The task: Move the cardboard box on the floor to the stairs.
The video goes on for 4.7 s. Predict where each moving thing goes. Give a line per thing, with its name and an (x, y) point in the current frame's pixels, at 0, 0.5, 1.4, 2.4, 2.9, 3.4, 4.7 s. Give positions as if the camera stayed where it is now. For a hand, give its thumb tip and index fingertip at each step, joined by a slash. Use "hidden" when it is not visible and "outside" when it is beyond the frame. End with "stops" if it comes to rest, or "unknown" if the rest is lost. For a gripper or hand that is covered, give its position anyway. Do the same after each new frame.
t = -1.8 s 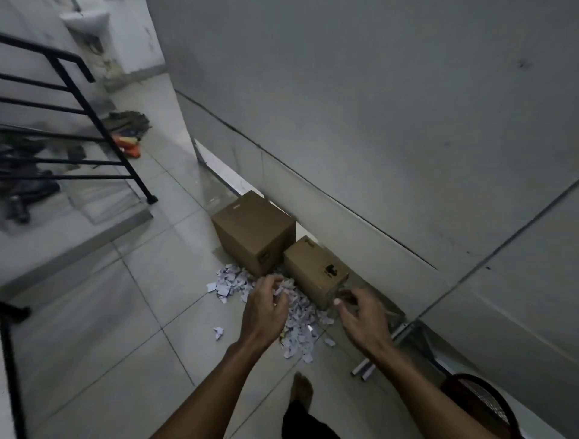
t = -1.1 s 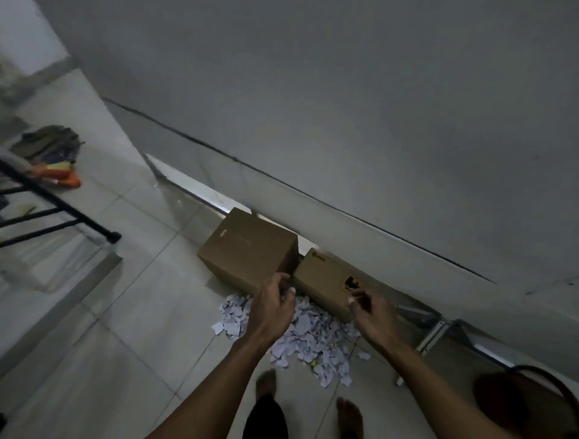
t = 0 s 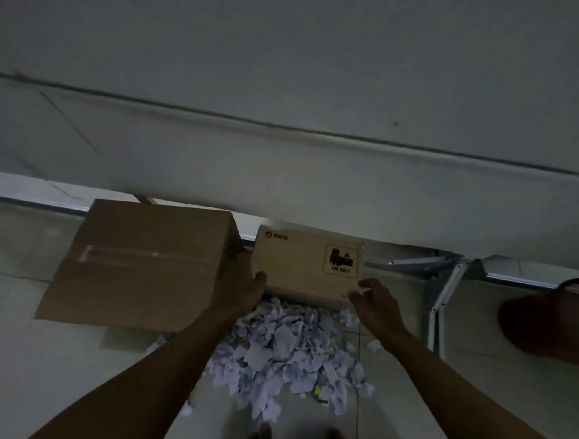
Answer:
small PICO cardboard box: (308, 266) (307, 267) (371, 336) hidden hidden hidden outside
left hand: (263, 271)/(256, 257) (275, 265)/(258, 254) (25, 209)/(89, 319) unknown
right hand: (350, 290)/(358, 283) (338, 273)/(348, 271) outside/(527, 328) unknown

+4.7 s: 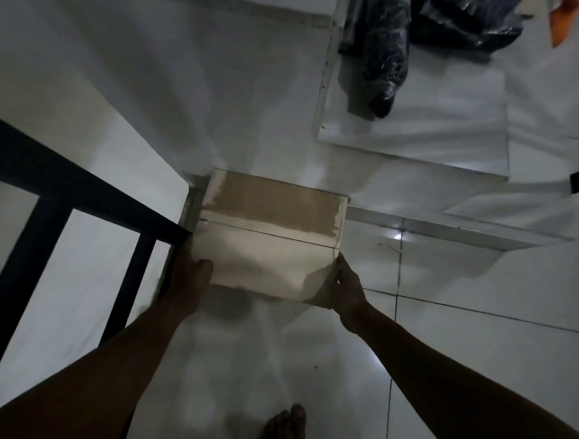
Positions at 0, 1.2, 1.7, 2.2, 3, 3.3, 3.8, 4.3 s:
small PICO cardboard box: (269, 237) (273, 222) stops
large brown cardboard box: outside outside outside outside outside outside outside (228, 401)
left hand: (207, 267)/(200, 233) outside outside outside outside outside outside outside
right hand: (332, 259)/(325, 252) outside outside outside unknown

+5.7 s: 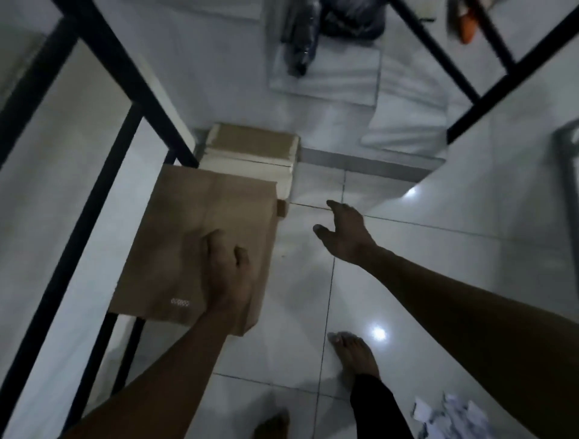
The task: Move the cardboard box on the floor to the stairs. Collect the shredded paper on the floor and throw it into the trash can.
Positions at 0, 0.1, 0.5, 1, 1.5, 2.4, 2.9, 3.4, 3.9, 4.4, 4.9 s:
shredded white paper: (452, 420) (452, 420) (452, 420) (452, 420) (452, 420) (452, 420) outside outside outside outside outside
left hand: (238, 247)/(223, 239) (260, 249)/(246, 229) (397, 359)/(398, 342) outside outside outside outside outside outside outside outside
right hand: (314, 226)/(330, 202) (332, 239)/(350, 217) (468, 393)/(468, 374) outside outside outside outside outside outside outside outside

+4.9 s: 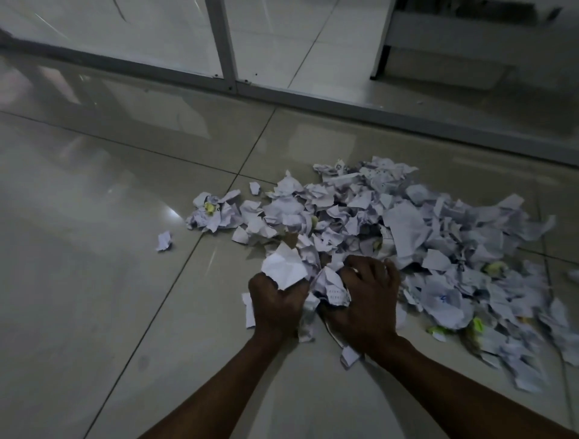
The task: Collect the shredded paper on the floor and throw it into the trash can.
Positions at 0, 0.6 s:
left hand: (301, 272)/(303, 279) (230, 232)/(229, 236)
right hand: (318, 300)/(336, 280) (342, 279)/(370, 295)

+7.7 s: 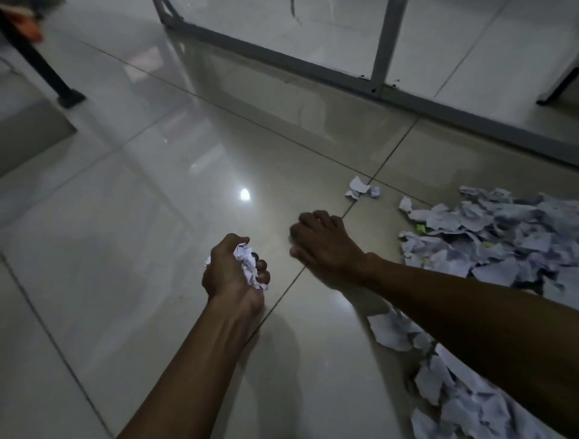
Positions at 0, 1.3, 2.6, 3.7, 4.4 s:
shredded white paper: (479, 267) (498, 277) outside outside outside
left hand: (248, 240)/(232, 262) (288, 248)/(273, 270) (375, 307)/(367, 327) (536, 424)/(514, 408) (517, 290)/(477, 286)
right hand: (294, 246)/(298, 239) (334, 223)/(344, 230) (519, 285)/(527, 292) (496, 419)/(532, 359) (489, 395)/(536, 348)

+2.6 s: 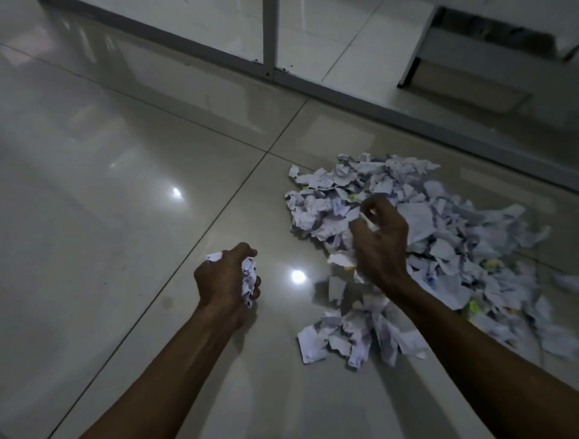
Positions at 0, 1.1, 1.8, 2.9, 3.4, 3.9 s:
shredded white paper: (398, 244) (417, 245) (411, 244) (422, 257) (425, 255) (458, 247)
left hand: (257, 253)/(244, 267) (375, 318)/(362, 311) (370, 227)/(344, 229) (342, 236)/(331, 242) (365, 269)/(350, 279) (434, 280)/(402, 299)
right hand: (358, 218)/(359, 221) (356, 325)/(383, 278) (350, 308)/(387, 270) (376, 279)/(376, 265) (395, 268)/(410, 283) (440, 227)/(448, 235)

